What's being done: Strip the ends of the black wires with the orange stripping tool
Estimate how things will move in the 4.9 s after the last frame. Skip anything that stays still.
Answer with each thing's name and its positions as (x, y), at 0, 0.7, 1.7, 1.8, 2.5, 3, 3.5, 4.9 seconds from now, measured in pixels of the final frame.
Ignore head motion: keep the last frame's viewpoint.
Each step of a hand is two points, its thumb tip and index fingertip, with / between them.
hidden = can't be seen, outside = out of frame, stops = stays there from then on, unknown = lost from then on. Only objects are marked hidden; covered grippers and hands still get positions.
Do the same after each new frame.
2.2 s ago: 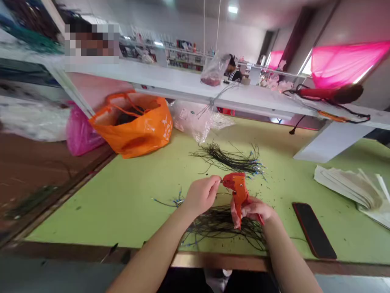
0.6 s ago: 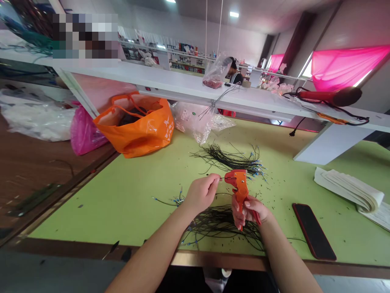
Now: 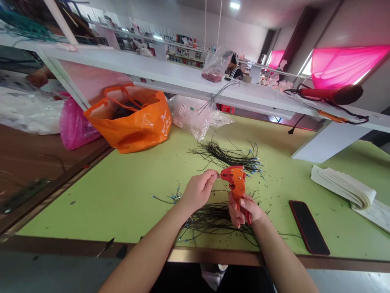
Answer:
orange wire stripper: (238, 186) (231, 185) (234, 191) (234, 190) (246, 182) (231, 190) (233, 186) (238, 193)
black wire with blue tip: (185, 196) (188, 194) (187, 197) (186, 196) (187, 184) (198, 175) (193, 172) (196, 174)
left hand: (216, 175)/(218, 179) (213, 171)/(215, 175) (213, 174)/(215, 180) (212, 174)/(214, 179) (210, 167)/(209, 168) (207, 167)/(212, 182) (205, 165)/(202, 184) (196, 164)/(187, 188)
right hand: (240, 202)/(236, 208) (226, 193)/(221, 203) (234, 202)/(232, 215) (234, 202)/(232, 215) (248, 191)/(242, 204) (232, 199)/(229, 212) (239, 195)/(230, 210) (242, 215)/(231, 218)

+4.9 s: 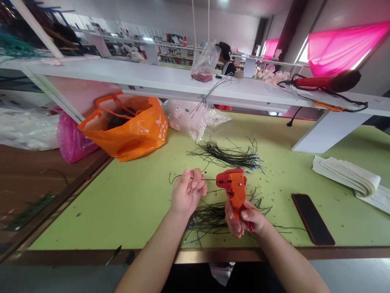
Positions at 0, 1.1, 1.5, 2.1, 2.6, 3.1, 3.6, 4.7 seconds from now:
orange wire stripper: (237, 193) (227, 189) stops
black wire with blue tip: (193, 178) (186, 172) stops
left hand: (191, 169)/(185, 192) (188, 158)/(186, 183) stops
right hand: (242, 215)/(232, 217) (228, 201)/(219, 203) stops

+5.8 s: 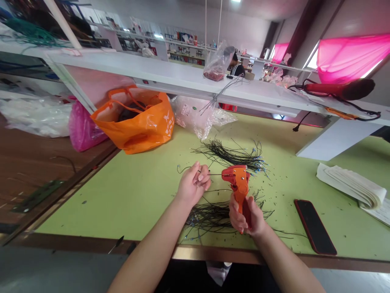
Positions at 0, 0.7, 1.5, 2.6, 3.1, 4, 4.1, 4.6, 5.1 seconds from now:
orange wire stripper: (240, 189) (269, 175) (234, 185) (237, 186) (237, 187) (239, 186) (240, 185) (247, 182) (278, 186)
black wire with blue tip: (197, 172) (173, 167) (194, 187) (193, 203) (194, 200) (195, 193) (195, 192) (204, 190) (210, 204)
left hand: (202, 162)/(191, 182) (178, 152)/(172, 177) (212, 183)/(207, 205) (220, 196)/(225, 218) (217, 194)/(221, 218) (212, 187)/(209, 213) (211, 186)/(208, 212) (220, 186)/(221, 207) (216, 194)/(215, 216)
right hand: (252, 196)/(238, 210) (276, 185)/(258, 186) (234, 195)/(223, 195) (236, 195)/(232, 206) (237, 196)/(232, 209) (238, 195)/(231, 206) (241, 194)/(234, 204) (234, 193)/(234, 188) (264, 198)/(264, 191)

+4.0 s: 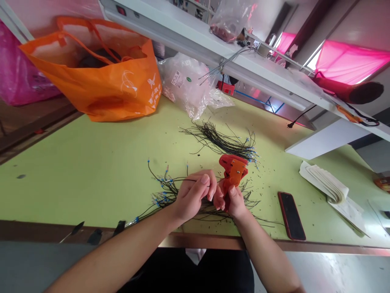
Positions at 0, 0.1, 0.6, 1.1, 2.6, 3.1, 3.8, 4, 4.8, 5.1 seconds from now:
orange wire stripper: (233, 177) (235, 176) (243, 173) (271, 181) (269, 160) (255, 160) (262, 162) (262, 161) (249, 164) (235, 167)
black wire with blue tip: (183, 179) (184, 179) (194, 177) (199, 192) hidden hidden hidden hidden hidden hidden
black wire with blue tip: hidden hidden hidden hidden hidden (260, 122) (238, 120) (233, 141) (214, 151) (210, 156)
left hand: (207, 175)/(199, 204) (206, 174)/(198, 203) (216, 175)/(212, 197) (207, 183)/(203, 205) (230, 137)/(227, 139) (251, 131)/(251, 131) (242, 115)/(238, 114) (234, 137)/(243, 122) (202, 155)/(209, 149) (198, 158)/(204, 152)
right hand: (232, 186)/(222, 196) (236, 186)/(225, 194) (228, 184)/(227, 178) (256, 191)/(256, 184) (262, 160)/(261, 159) (250, 159)/(249, 159) (255, 160)/(254, 160) (256, 161)/(255, 160) (244, 170)/(240, 163) (228, 176)/(226, 167)

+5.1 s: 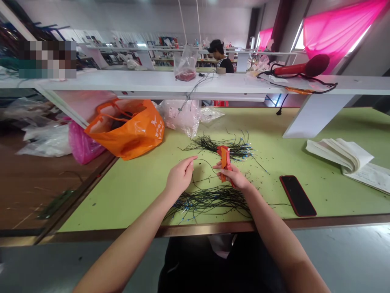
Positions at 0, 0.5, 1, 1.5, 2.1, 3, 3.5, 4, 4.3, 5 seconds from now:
orange wire stripper: (225, 162) (229, 160) (217, 171) (220, 169) (228, 162) (246, 155) (241, 157) (232, 159) (229, 166) (225, 169)
black wire with blue tip: (201, 160) (204, 169) (203, 171) (208, 168) (206, 174) (183, 163) (191, 173) (182, 167) (176, 169) (175, 168)
left hand: (191, 163)/(197, 158) (198, 172)/(204, 168) (199, 174)/(203, 172) (213, 165)/(213, 170) (215, 171)/(216, 173) (170, 162)/(173, 165) (219, 164)/(219, 169) (202, 153)/(207, 156) (197, 153)/(205, 158) (199, 154)/(207, 163)
right hand: (220, 171)/(219, 165) (221, 170)/(221, 163) (211, 186)/(210, 179) (215, 182)/(214, 178) (222, 173)/(221, 168) (233, 161)/(237, 159) (229, 164)/(231, 161) (232, 167)/(226, 165) (232, 175)/(223, 176) (230, 179)/(222, 183)

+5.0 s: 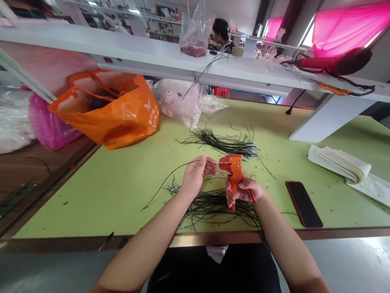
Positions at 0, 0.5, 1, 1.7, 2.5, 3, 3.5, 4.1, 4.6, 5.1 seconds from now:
orange wire stripper: (235, 174) (235, 175) (235, 174) (235, 175) (227, 181) (222, 179) (221, 178) (227, 177) (228, 175) (230, 176)
black wire with blue tip: (176, 169) (175, 170) (175, 171) (175, 170) (168, 175) (164, 177) (165, 176) (173, 168) (176, 170) (175, 171)
left hand: (207, 155)/(214, 164) (207, 155)/(213, 164) (208, 155)/(213, 164) (208, 155)/(214, 164) (235, 186)/(237, 189) (234, 185)/(229, 185) (231, 180)/(230, 186) (206, 154)/(206, 171) (204, 157)/(209, 170) (203, 157)/(208, 171)
right hand: (240, 186)/(229, 189) (238, 186)/(232, 190) (237, 184)/(232, 191) (237, 184)/(232, 190) (232, 194)/(226, 200) (227, 190)/(219, 203) (223, 187)/(217, 198) (227, 180)/(222, 196) (237, 180)/(227, 198) (254, 180)/(227, 199)

